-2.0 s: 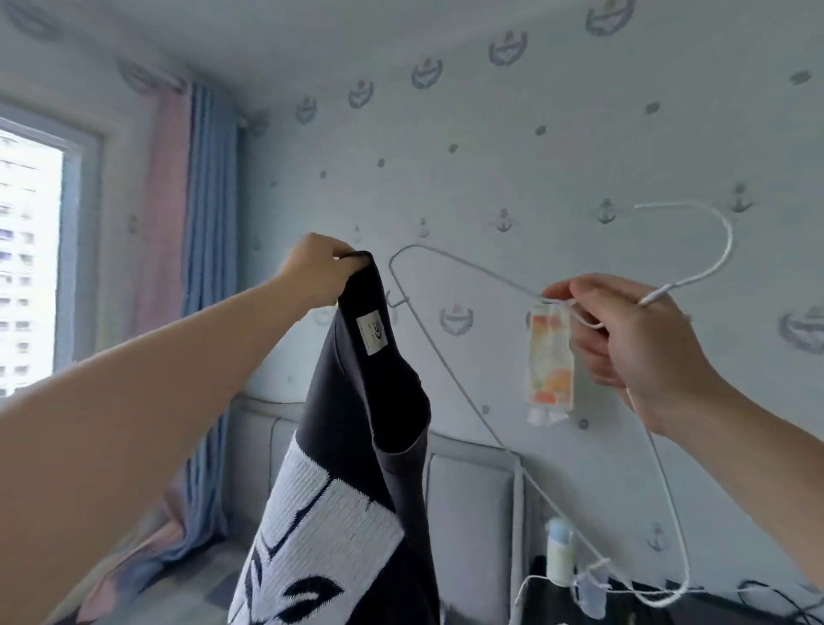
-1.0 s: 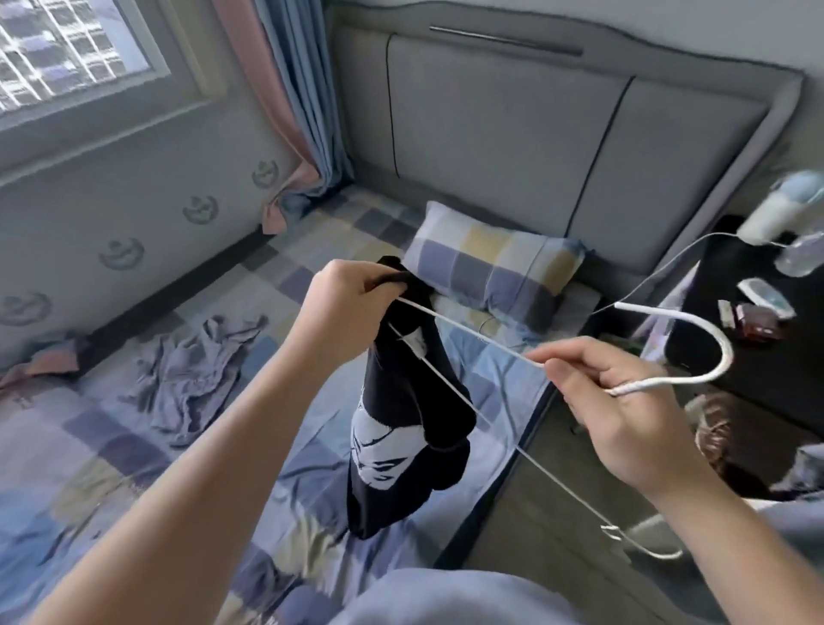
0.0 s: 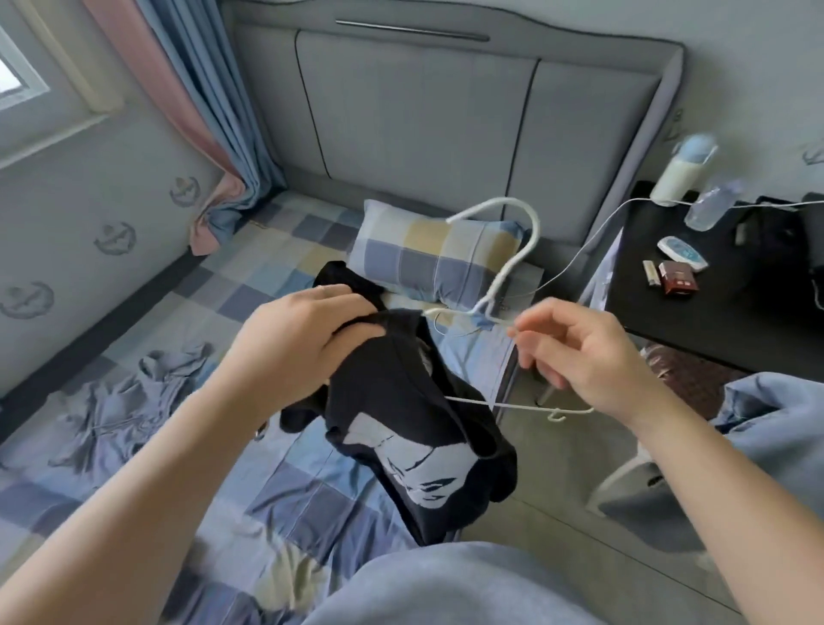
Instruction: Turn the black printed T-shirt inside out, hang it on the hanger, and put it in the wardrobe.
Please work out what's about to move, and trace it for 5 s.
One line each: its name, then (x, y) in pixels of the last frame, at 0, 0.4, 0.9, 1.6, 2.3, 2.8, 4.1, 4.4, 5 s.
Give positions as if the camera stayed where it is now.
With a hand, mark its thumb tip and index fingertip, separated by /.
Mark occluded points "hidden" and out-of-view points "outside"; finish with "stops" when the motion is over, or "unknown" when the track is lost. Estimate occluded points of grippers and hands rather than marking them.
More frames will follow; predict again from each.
black printed T-shirt: (406, 425) (354, 475) (388, 455) (367, 434) (376, 469) (432, 439) (413, 448) (435, 459) (435, 476)
white wire hanger: (476, 329) (424, 332) (396, 302) (377, 303) (422, 337) (512, 322) (498, 387) (492, 376) (489, 396)
left hand: (379, 314)/(378, 319) (406, 339)/(382, 363) (379, 319)/(383, 339) (356, 319)/(363, 338) (409, 365)/(383, 401) (330, 347)/(342, 336) (302, 348)/(321, 333) (294, 370)/(305, 359) (352, 367)/(335, 398)
right hand: (514, 329)/(510, 335) (494, 353)/(484, 366) (412, 391)/(405, 346) (483, 391)/(483, 399) (429, 342)/(429, 353) (497, 318)/(503, 353) (494, 385)/(497, 421) (495, 373)/(500, 415) (494, 392)/(501, 427)

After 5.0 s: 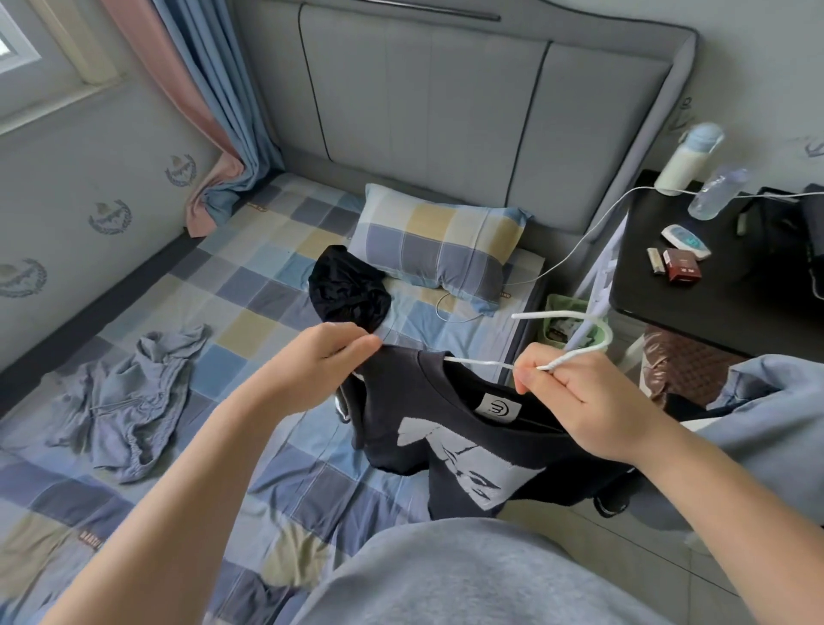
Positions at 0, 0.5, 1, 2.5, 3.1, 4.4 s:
black printed T-shirt: (463, 445) (461, 466) (472, 455) (425, 407) (435, 417) (638, 478)
white wire hanger: (518, 367) (518, 386) (519, 371) (407, 296) (420, 300) (689, 354)
left hand: (378, 339)/(359, 370) (398, 379)/(405, 381) (421, 368)/(424, 359) (322, 327)/(332, 321) (332, 328)/(342, 321) (568, 334)/(595, 334)
right hand: (523, 363)/(530, 397) (519, 379)/(535, 411) (520, 366)/(527, 399) (537, 369)/(543, 371) (544, 333)/(549, 335) (805, 504)/(821, 505)

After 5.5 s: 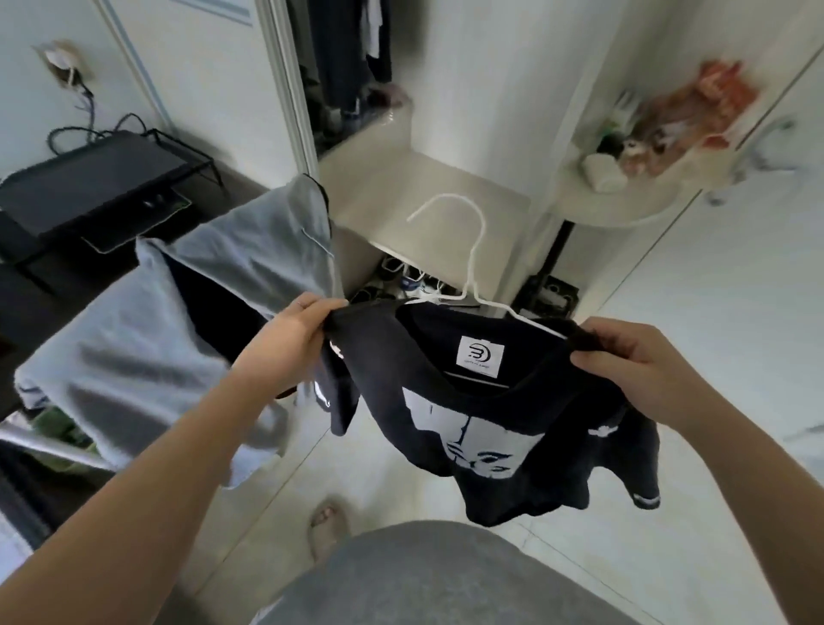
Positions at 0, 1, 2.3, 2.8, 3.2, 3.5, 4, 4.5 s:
black printed T-shirt: (483, 419) (413, 195) outside outside outside outside outside outside
white wire hanger: (469, 294) outside outside outside outside outside outside outside
left hand: (315, 329)/(341, 306) (374, 132)/(391, 125) outside outside outside outside outside outside
right hand: (568, 354)/(564, 359) (444, 77)/(440, 71) outside outside outside outside outside outside

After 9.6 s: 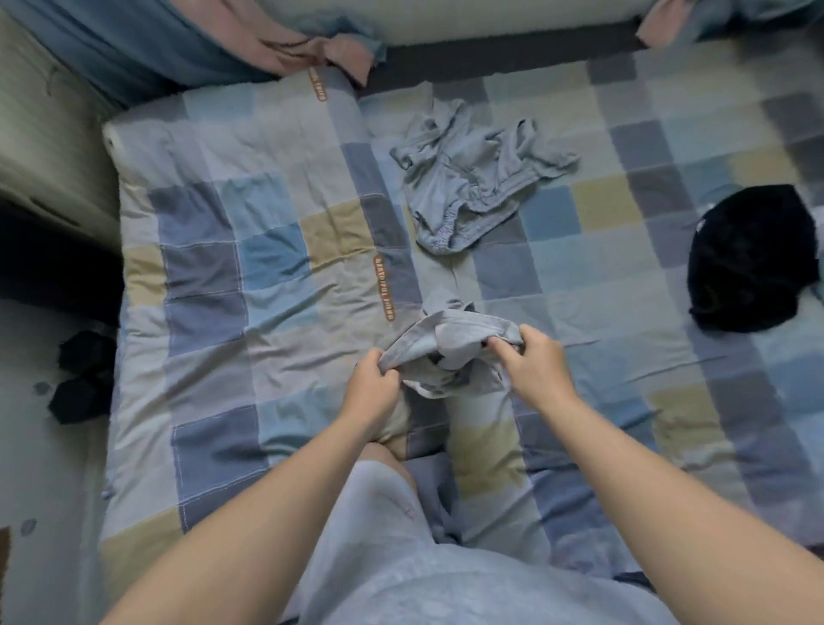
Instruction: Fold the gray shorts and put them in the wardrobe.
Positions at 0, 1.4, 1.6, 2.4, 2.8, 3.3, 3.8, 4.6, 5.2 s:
gray drawstring shorts: (448, 350) outside outside outside outside outside outside outside outside

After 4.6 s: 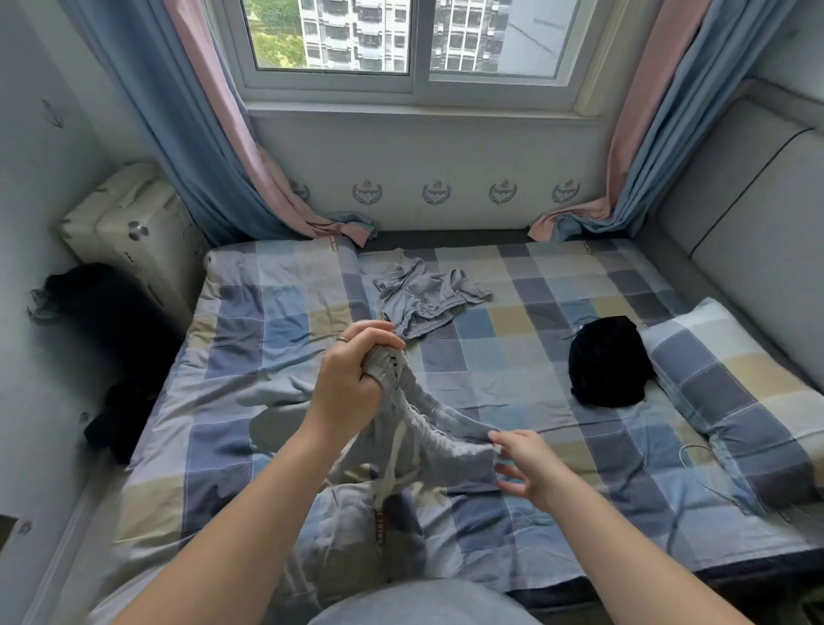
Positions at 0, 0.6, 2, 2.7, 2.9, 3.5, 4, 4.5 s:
gray drawstring shorts: (393, 445) (378, 467) (393, 452) (408, 428) (411, 418) (413, 378) (409, 406) (406, 414)
left hand: (368, 373)/(401, 350) (375, 360)/(376, 342) (229, 432)/(234, 429) (228, 397)/(235, 389) (241, 366)/(244, 356) (247, 314)/(253, 329) (309, 328)/(325, 332) (414, 383)/(407, 332)
right hand: (486, 437)/(491, 441) (394, 428)/(395, 419) (556, 395)/(545, 391) (577, 357)/(562, 349) (559, 334)/(552, 330) (557, 308)/(560, 313) (509, 313)/(508, 314) (416, 323)/(417, 323)

